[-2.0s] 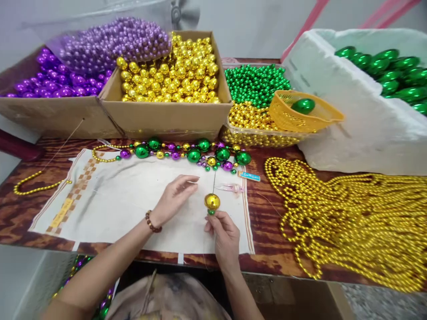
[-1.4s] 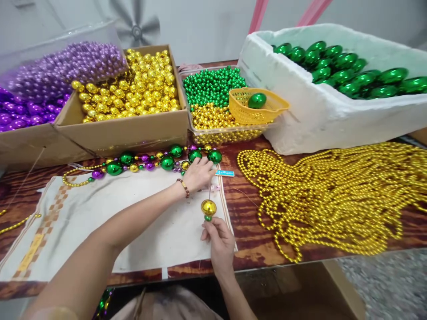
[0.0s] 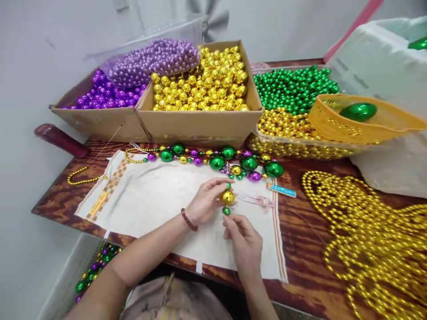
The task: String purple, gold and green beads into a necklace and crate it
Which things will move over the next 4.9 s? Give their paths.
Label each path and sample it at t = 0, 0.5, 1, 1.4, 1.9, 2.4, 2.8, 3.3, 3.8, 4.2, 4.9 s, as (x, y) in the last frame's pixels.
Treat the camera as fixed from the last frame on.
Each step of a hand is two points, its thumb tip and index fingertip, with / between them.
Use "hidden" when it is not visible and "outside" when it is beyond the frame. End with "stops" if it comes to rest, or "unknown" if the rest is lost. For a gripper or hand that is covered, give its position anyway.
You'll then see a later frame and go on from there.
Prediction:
long beading needle: (228, 204) (240, 205) (224, 197) (226, 200) (209, 189) (220, 192) (227, 198) (230, 202) (215, 198) (210, 193) (214, 200)
large gold bead: (228, 198) (221, 215) (211, 208) (213, 208) (208, 194) (221, 198) (226, 207) (229, 210) (216, 208) (212, 203) (216, 212)
small green bead: (226, 211) (208, 220) (201, 216) (203, 216) (205, 206) hidden hidden hidden (215, 220) (213, 219) (220, 230)
small green bead: (228, 186) (224, 194) (219, 201) (221, 201) (209, 182) hidden hidden hidden hidden hidden hidden
left hand: (230, 181)/(231, 180) (244, 204)/(240, 209) (232, 193)/(230, 206) (228, 196)/(228, 204) (213, 176)/(215, 180) (216, 182)/(218, 183) (228, 186)/(227, 188) (232, 183)/(232, 186) (216, 178)/(215, 180) (214, 179)/(214, 182) (208, 170)/(209, 173)
right hand: (226, 218)/(224, 223) (246, 191)/(241, 194) (227, 192)/(227, 195) (225, 193)/(226, 196) (219, 199)/(221, 202) (217, 210)/(217, 210) (220, 216)/(222, 218) (224, 218)/(226, 219) (213, 216)/(218, 217) (213, 215)/(211, 212) (215, 223)/(220, 225)

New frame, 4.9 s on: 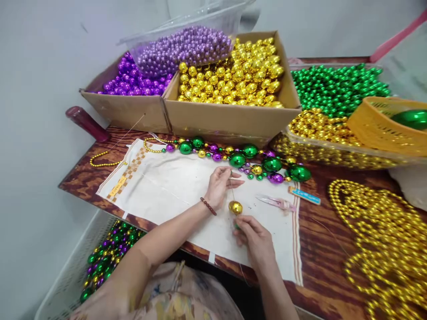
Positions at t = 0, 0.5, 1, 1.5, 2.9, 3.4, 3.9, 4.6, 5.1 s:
long beading needle: (234, 196) (246, 200) (244, 192) (236, 207) (249, 197) (248, 198) (220, 200) (218, 202) (217, 203)
large gold bead: (236, 208) (247, 216) (243, 205) (233, 182) (219, 175) stops
small green bead: (238, 226) (247, 234) (242, 221) (239, 229) (241, 226) (238, 226) (226, 229) hidden hidden
large purple bead: hidden hidden hidden hidden hidden hidden (199, 157) (211, 169) (208, 169)
left hand: (231, 166)/(230, 169) (231, 173)/(233, 171) (232, 178)/(235, 177) (239, 183)/(235, 177) (168, 84)/(170, 85) (142, 86)/(138, 84) (196, 155)/(201, 151) (206, 165)/(210, 167) (206, 167)/(208, 164)
right hand: (234, 219)/(237, 221) (245, 230)/(246, 233) (241, 215)/(241, 218) (237, 221)/(238, 226) (241, 217)/(239, 221) (237, 218)/(238, 222) (223, 216)/(223, 227) (226, 225)/(225, 237) (224, 225)/(224, 237)

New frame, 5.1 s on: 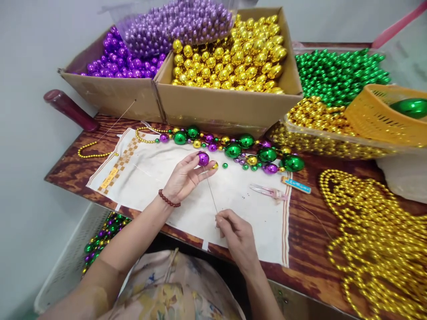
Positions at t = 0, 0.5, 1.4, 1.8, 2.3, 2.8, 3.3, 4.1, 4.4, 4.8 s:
long beading needle: (211, 194) (211, 194) (233, 174) (224, 168) (228, 187) hidden hidden (266, 191) stops
large purple bead: (203, 159) (202, 160) (227, 188) (224, 192) (227, 197) (220, 196) (246, 203) (262, 207) stops
left hand: (201, 157)/(203, 154) (200, 159)/(201, 153) (231, 196)/(229, 181) (231, 198)/(230, 182) (227, 208)/(227, 184) unknown
right hand: (218, 215)/(217, 227) (218, 214)/(217, 225) (224, 201)/(224, 206) (215, 207)/(225, 203) (214, 209)/(224, 207) (208, 205)/(221, 207) (233, 212)/(242, 213) (258, 218)/(255, 217) (261, 219)/(256, 220) (260, 221)/(257, 221)

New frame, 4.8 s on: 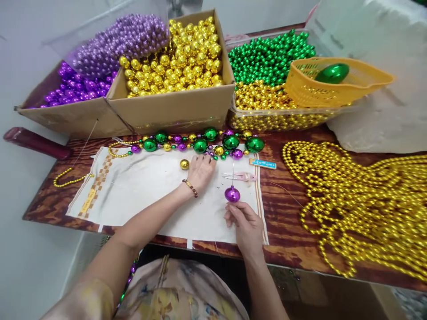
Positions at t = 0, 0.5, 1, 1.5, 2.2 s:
long beading needle: (233, 179) (235, 180) (246, 176) (232, 182) (195, 190)
large purple bead: (232, 195) (236, 195) (246, 193) (233, 196) (202, 204)
left hand: (210, 166)/(211, 165) (246, 103)/(253, 103) (254, 104)/(257, 106) (239, 135)/(244, 135) (178, 166)/(182, 164)
right hand: (230, 206)/(229, 207) (235, 204)/(232, 207) (244, 204)/(243, 207) (231, 207)/(231, 210) (207, 214)/(207, 221)

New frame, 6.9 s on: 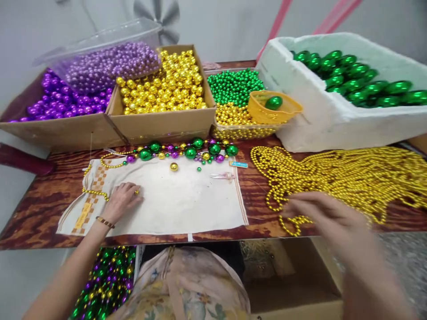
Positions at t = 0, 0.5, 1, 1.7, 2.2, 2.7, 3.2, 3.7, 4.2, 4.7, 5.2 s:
long beading needle: hidden hidden hidden hidden hidden hidden hidden hidden hidden (218, 200) (206, 201)
large green bead: hidden hidden hidden hidden (384, 47) (288, 93) (277, 94) (282, 95) (220, 166) (206, 174) (181, 191)
large green bead: hidden hidden hidden hidden hidden (384, 67) (306, 79) (303, 110) (248, 155) (251, 158) (242, 159)
large green bead: hidden hidden hidden hidden hidden (281, 104) (275, 104) (269, 105) (263, 106) stops
large green bead: hidden hidden hidden hidden hidden (350, 90) (274, 111) (276, 103) stops
left hand: (141, 196)/(141, 189) (221, 172)/(227, 165) (345, 75)/(337, 76) (330, 97)/(339, 81) (378, 58)/(388, 38) (294, 99)/(287, 90) (283, 100)/(276, 90) (285, 104)/(284, 88) (225, 171)/(222, 157) (211, 176)/(204, 167) (180, 190)/(181, 183)
right hand: (293, 198)/(291, 198) (256, 181)/(250, 181) (333, 94)/(353, 81) (339, 100)/(340, 93) (328, 107)/(333, 96) (377, 69)/(389, 59) (306, 81)/(310, 69) (295, 119)/(310, 94) (247, 159)/(248, 146) (250, 161)/(254, 148) (223, 208)/(221, 208)

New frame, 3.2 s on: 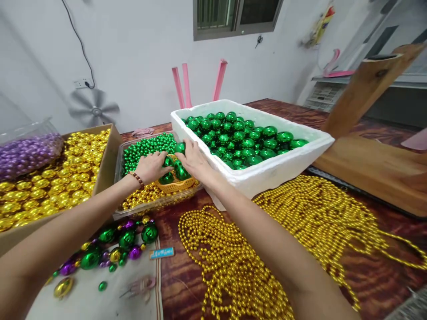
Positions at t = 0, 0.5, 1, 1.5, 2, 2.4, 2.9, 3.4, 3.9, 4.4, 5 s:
large green bead: (167, 162) (159, 169) (113, 276) (76, 309) outside outside outside outside outside outside outside
large green bead: (180, 148) (169, 188) (158, 237) (159, 242) (142, 252) stops
large green bead: (177, 167) (171, 169) (166, 170) (166, 170) (166, 170) hidden hidden hidden hidden hidden hidden
left hand: (173, 167)/(167, 157) (162, 178)/(159, 161) (119, 283)/(119, 255) (76, 319)/(84, 289) outside outside outside outside outside outside outside
right hand: (177, 152)/(181, 140) (164, 200)/(172, 169) (159, 243)/(161, 220) (160, 247)/(164, 223) outside outside outside outside outside outside outside

